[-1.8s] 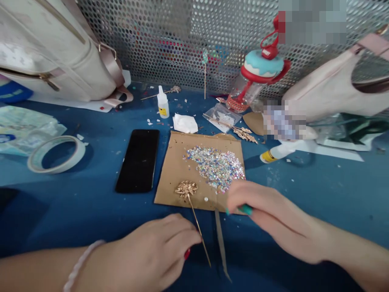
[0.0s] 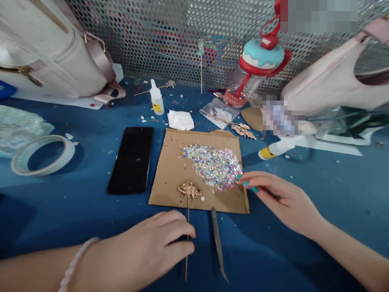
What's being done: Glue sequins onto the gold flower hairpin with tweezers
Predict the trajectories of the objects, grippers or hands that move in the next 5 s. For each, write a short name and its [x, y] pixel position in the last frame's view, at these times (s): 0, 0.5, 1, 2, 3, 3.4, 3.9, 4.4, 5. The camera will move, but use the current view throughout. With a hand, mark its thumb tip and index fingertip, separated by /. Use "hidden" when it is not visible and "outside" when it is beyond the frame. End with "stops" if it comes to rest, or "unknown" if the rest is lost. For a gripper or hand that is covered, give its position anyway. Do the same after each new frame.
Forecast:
pink smartphone: [281, 122] [281, 122] [281, 122] [281, 122] [281, 122] [280, 115] [286, 119] [286, 128] [286, 128]
left hand: [176, 248]/[194, 256] [174, 248]/[195, 254] [180, 253]/[194, 257] [183, 253]/[197, 256] [181, 252]/[194, 258] [180, 250]/[194, 256] [183, 247]/[195, 255] [181, 246]/[196, 254] [182, 249]/[198, 255]
right hand: [257, 188]/[245, 187] [284, 186]/[265, 169] [275, 185]/[269, 183] [236, 186]/[229, 183] [333, 99]/[329, 93] [269, 121]/[285, 109] [273, 128]/[296, 115] [268, 108]/[270, 102] [265, 107]/[269, 102]

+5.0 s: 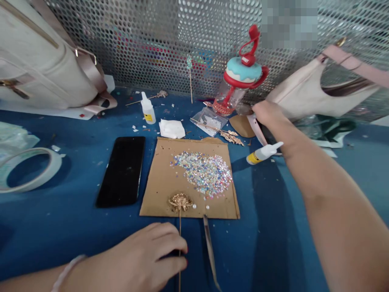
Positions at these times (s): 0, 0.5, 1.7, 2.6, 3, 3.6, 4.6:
right hand: [251, 115]/[254, 110] [256, 98]/[256, 110] [232, 194]/[223, 202] [202, 195]/[198, 203] [204, 199]/[196, 201] [208, 208]/[200, 208] [211, 204]/[208, 203]

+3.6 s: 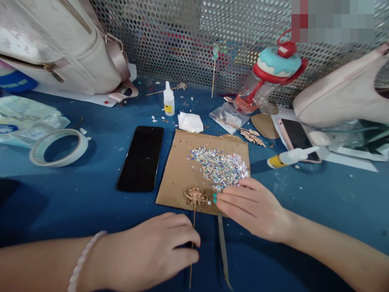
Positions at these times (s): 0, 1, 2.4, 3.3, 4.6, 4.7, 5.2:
metal tweezers: [224, 247] [224, 247] [226, 252] [231, 201] [253, 206] [251, 205] [250, 204]
right hand: [227, 206]/[217, 205] [227, 203]/[225, 202] [238, 264]/[221, 247] [243, 202]/[233, 200] [248, 208]/[242, 207] [244, 208]/[239, 208] [237, 208]/[235, 203]

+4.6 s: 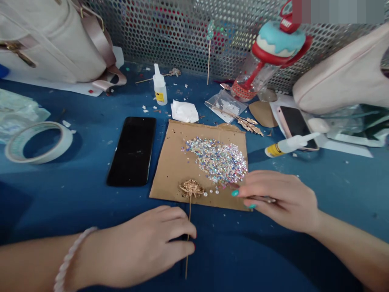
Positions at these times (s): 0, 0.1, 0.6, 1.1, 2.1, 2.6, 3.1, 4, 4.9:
gold flower hairpin: [191, 193] [191, 193] [192, 193] [192, 194] [193, 196] [193, 197] [196, 199] stops
metal tweezers: [250, 196] [248, 195] [246, 193] [241, 197] [241, 190] [244, 190] [243, 193] [231, 202] [232, 203]
small white pearl bead: [205, 194] [205, 194] [205, 194] [205, 194] [205, 194] [205, 194] [207, 195] [196, 194] [195, 194]
left hand: [180, 245]/[191, 254] [181, 245]/[193, 252] [179, 245]/[194, 251] [178, 250]/[191, 256] [178, 250]/[191, 255] [179, 253]/[194, 256] [181, 257]/[194, 265] [183, 262]/[192, 260] [185, 265]/[191, 259]
right hand: [245, 199]/[238, 197] [241, 199]/[236, 198] [233, 198]/[232, 194] [221, 197]/[221, 195] [222, 191]/[220, 192] [223, 190]/[222, 193] [217, 194]/[218, 196] [207, 197]/[207, 197] [207, 198]/[207, 199]

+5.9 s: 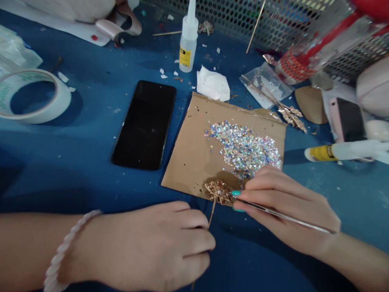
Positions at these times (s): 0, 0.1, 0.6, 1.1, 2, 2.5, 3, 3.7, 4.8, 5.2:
gold flower hairpin: [217, 195] [217, 195] [217, 196] [217, 196] [217, 200] [219, 202] [227, 204] [224, 208] stops
metal tweezers: [277, 214] [276, 214] [278, 216] [295, 219] outside [281, 289] [300, 282] [292, 247] [298, 221] [302, 222]
small white pearl bead: [240, 196] [240, 196] [240, 196] [240, 196] [240, 196] [240, 196] [240, 196] [240, 196] [251, 196] [253, 196]
left hand: [197, 270]/[199, 263] [197, 271]/[200, 264] [198, 270]/[198, 263] [198, 271]/[201, 263] [195, 261]/[215, 264] [196, 244]/[217, 247] [189, 255]/[220, 257] [186, 255]/[222, 264] [190, 254]/[219, 267] [189, 250]/[215, 263]
right hand: [237, 198]/[239, 203] [237, 198]/[239, 203] [237, 199]/[238, 203] [246, 201]/[248, 204] [252, 269]/[259, 265] [266, 267]/[271, 273] [285, 268]/[272, 255] [286, 248]/[277, 239] [283, 217]/[275, 209] [284, 214]/[279, 211]

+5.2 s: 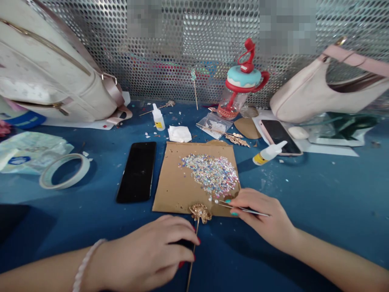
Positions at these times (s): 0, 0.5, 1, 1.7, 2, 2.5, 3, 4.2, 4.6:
metal tweezers: [244, 209] [238, 152] [218, 133] [221, 133] [223, 166] [224, 187] [225, 187] [225, 134] [209, 193]
small white pearl bead: [216, 201] [216, 149] hidden hidden hidden hidden hidden hidden hidden
small white pearl bead: [210, 200] [210, 200] [210, 200] [210, 200] [210, 200] [210, 200] [211, 200] [208, 137] hidden
right hand: [234, 207]/[231, 206] [231, 151]/[226, 151] [212, 135]/[210, 137] [214, 134]/[212, 135] [215, 175]/[215, 175] [218, 200]/[220, 199] [217, 199]/[220, 200] [220, 135]/[219, 135] [228, 177]/[226, 171]

